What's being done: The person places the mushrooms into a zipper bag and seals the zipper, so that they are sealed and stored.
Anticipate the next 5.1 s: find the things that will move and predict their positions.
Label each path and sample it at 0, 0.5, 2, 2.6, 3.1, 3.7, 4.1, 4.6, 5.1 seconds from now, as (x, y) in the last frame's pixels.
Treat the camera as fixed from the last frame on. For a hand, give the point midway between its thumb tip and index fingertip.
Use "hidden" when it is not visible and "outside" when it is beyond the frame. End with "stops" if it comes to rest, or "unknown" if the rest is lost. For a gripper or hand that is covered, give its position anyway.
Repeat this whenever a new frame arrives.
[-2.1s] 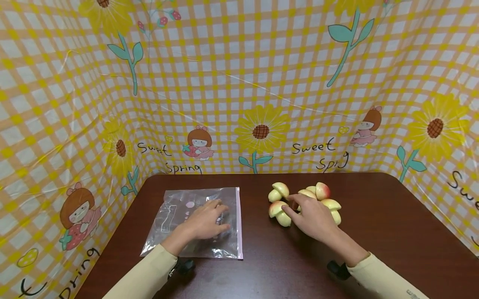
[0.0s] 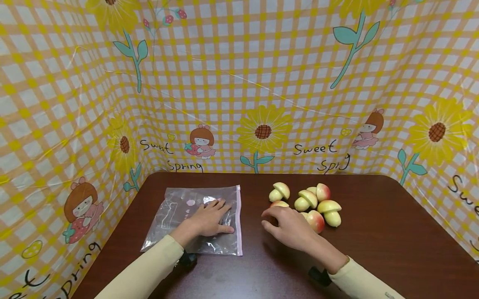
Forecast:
left hand: (246, 215) (244, 213) (242, 209) (243, 209) (242, 209) (241, 207) (242, 207) (241, 206) (240, 203)
right hand: (275, 218) (267, 219) (255, 210) (251, 211) (250, 212) (251, 216) stops

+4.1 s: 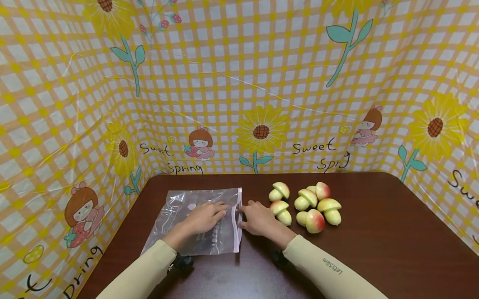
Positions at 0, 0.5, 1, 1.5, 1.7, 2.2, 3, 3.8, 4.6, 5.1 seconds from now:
left hand: (242, 208) (241, 207) (239, 204) (236, 199) (235, 196) (232, 190) (232, 190) (235, 193) stops
right hand: (252, 218) (251, 218) (251, 219) (251, 219) (251, 219) (251, 219) (252, 219) (253, 215) (269, 201) (281, 199)

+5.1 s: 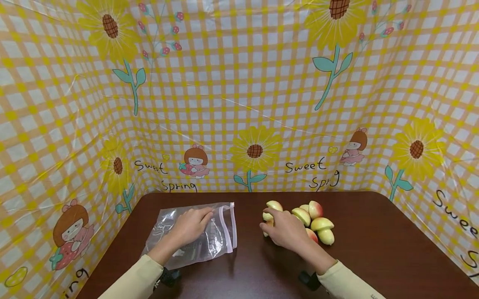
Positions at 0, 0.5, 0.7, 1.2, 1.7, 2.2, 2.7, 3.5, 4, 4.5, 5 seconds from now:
right hand: (274, 215) (285, 216) (287, 217) (288, 221) (287, 223) (284, 226) (282, 225) (280, 228) (278, 226) (277, 225) (274, 217)

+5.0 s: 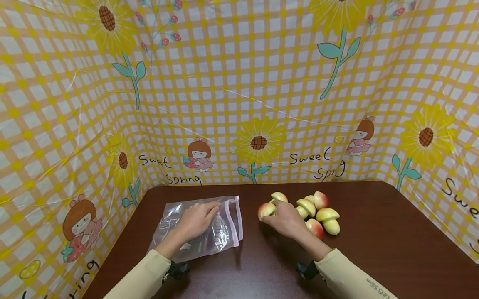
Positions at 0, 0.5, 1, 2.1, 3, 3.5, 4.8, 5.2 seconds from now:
yellow toy mushroom with red-tipped cap: (268, 213) (266, 210) (263, 207) (252, 206) (243, 212) (240, 214) (236, 222) (236, 223)
right hand: (279, 210) (278, 206) (274, 205) (262, 203) (253, 210) (248, 211) (249, 219) (255, 226)

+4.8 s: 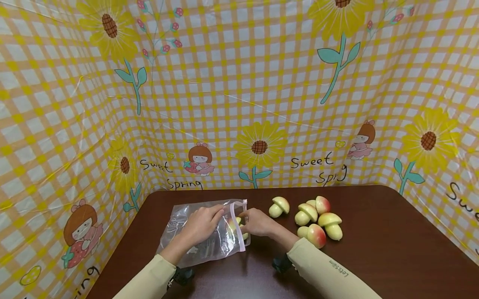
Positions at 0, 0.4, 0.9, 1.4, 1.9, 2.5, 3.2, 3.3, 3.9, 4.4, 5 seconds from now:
yellow toy mushroom with red-tipped cap: (237, 227) (237, 228) (238, 228) (233, 226) (229, 226) (226, 227) (222, 228) stops
right hand: (250, 223) (255, 231) (262, 232) (254, 231) (254, 229) (250, 227) (246, 226) (248, 226) (260, 225) (273, 226) (287, 226)

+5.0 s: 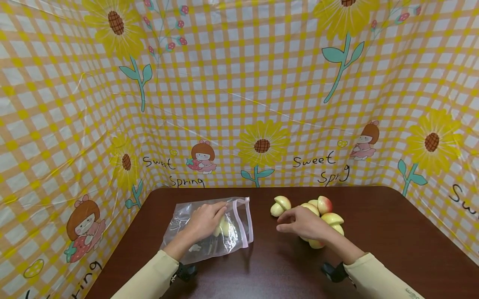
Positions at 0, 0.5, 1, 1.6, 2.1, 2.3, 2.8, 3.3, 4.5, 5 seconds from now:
right hand: (289, 225) (299, 223) (309, 222) (320, 227) (326, 228) (327, 229) (327, 231) (326, 234) stops

